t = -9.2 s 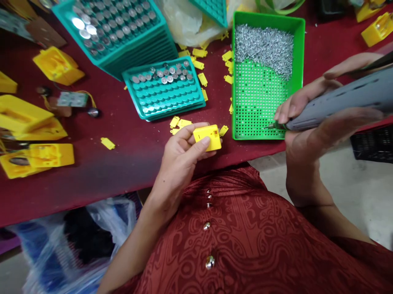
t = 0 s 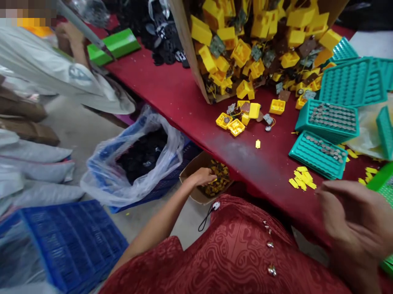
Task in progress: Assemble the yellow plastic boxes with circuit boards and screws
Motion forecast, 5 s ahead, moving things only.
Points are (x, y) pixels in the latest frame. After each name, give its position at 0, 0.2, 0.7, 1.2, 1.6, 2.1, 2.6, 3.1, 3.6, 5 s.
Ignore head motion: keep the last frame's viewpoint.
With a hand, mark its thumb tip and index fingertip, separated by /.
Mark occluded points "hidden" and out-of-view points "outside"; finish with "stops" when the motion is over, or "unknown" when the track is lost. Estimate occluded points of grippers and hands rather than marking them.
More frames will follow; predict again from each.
yellow plastic box: (277, 106) (277, 106) (277, 106) (303, 117) (298, 169) (308, 173) (269, 163) (274, 175) (292, 182) (301, 194)
brown and grey circuit board: hidden hidden hidden hidden (315, 201) (312, 195) (284, 169) (285, 176) (296, 172) (298, 176)
small round speaker: hidden hidden hidden hidden hidden (304, 206) (297, 185) (302, 188) hidden (298, 199)
left hand: (219, 178)/(215, 179) (214, 176)/(211, 173) (233, 129)/(236, 135) (263, 126)/(269, 119) (300, 196)/(318, 166) (304, 191)/(305, 164) (273, 181)/(266, 156) (272, 169)/(271, 168) (282, 175)/(288, 176) (301, 194)/(296, 189)
right hand: (306, 182)/(310, 179) (291, 153)/(288, 156) (283, 112)/(278, 100) (292, 130)/(303, 109) (300, 178)/(276, 154) (304, 180)/(277, 175) (289, 186)/(290, 174) (304, 187)/(300, 184) (311, 191)/(308, 187) (302, 201)/(297, 206)

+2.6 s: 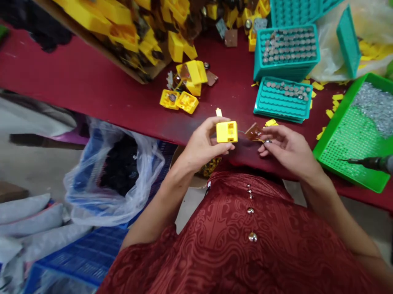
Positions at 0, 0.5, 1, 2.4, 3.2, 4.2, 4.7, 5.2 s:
yellow plastic box: (227, 131) (240, 142) (256, 143) (268, 151) (273, 150) (272, 142) (279, 145) (277, 144)
brown and grey circuit board: (252, 131) (254, 138) (261, 129) (266, 133) (273, 136) (283, 132) (285, 128) (289, 131)
small round speaker: (268, 142) (274, 143) hidden (274, 154) (279, 148) (279, 147) (276, 151) (275, 151)
left hand: (238, 149)/(229, 124) (239, 135)/(239, 134) (248, 138)/(256, 137) (270, 151)/(268, 147) (270, 146)/(273, 146) (263, 138)/(272, 141) (277, 148)/(278, 138) (289, 150)/(279, 144)
right hand: (260, 146)/(261, 133) (275, 141)/(271, 140) (282, 143)/(278, 140) (277, 155)/(276, 160) (281, 149)/(276, 148) (282, 146)/(277, 146) (280, 151)/(276, 152) (291, 150)/(284, 143)

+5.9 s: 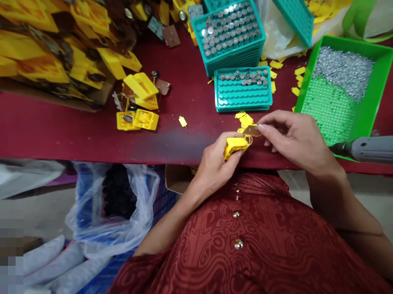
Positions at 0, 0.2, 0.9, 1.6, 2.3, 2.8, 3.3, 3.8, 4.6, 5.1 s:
yellow plastic box: (236, 146) (230, 146) (217, 146) (217, 147) (223, 150) (229, 149) (228, 147) (234, 147) (239, 169) (254, 161)
brown and grey circuit board: (253, 131) (249, 126) (240, 126) (217, 170) (229, 150) (229, 153) (231, 149) (236, 148) (240, 169) (254, 161)
left hand: (244, 152)/(242, 140) (243, 148)/(237, 138) (232, 147)/(232, 138) (228, 150)/(233, 140) (227, 161)/(229, 134) (235, 162)/(232, 137) (240, 160)/(236, 136) (243, 147)/(240, 135) (254, 174)/(240, 153) (258, 163)/(256, 151)
right hand: (254, 126)/(254, 130) (252, 125)/(249, 121) (239, 132)/(235, 134) (228, 165)/(219, 167) (235, 150)/(236, 151) (233, 149)/(232, 153) (236, 145)/(238, 147) (243, 146)/(238, 145) (248, 164)/(242, 168) (258, 159)/(251, 154)

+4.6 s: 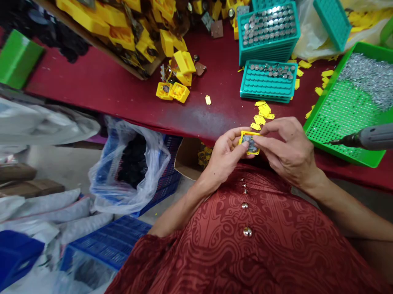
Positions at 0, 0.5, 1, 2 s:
grey electric screwdriver: (373, 137) (373, 137) outside outside
yellow plastic box: (249, 142) (264, 139) (277, 130) (289, 134)
brown and grey circuit board: (249, 143) (264, 139) (277, 130) (289, 135)
left hand: (262, 144)/(253, 131) (267, 140)/(267, 132) (289, 132)/(280, 123) (304, 133)/(288, 127)
right hand: (258, 139)/(252, 143) (269, 139)/(263, 131) (388, 130)/outside outside

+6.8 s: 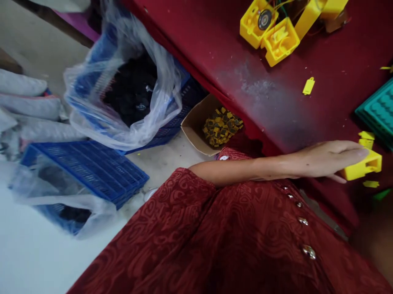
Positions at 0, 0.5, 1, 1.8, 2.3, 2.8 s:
yellow plastic box: (362, 164) (344, 138) (351, 136) (347, 130) (354, 134) (337, 139)
left hand: (363, 155)/(380, 153) (379, 139)/(353, 130) (380, 141)/(351, 134) (388, 134)/(356, 125) (363, 141)/(361, 124) (340, 149)/(348, 129)

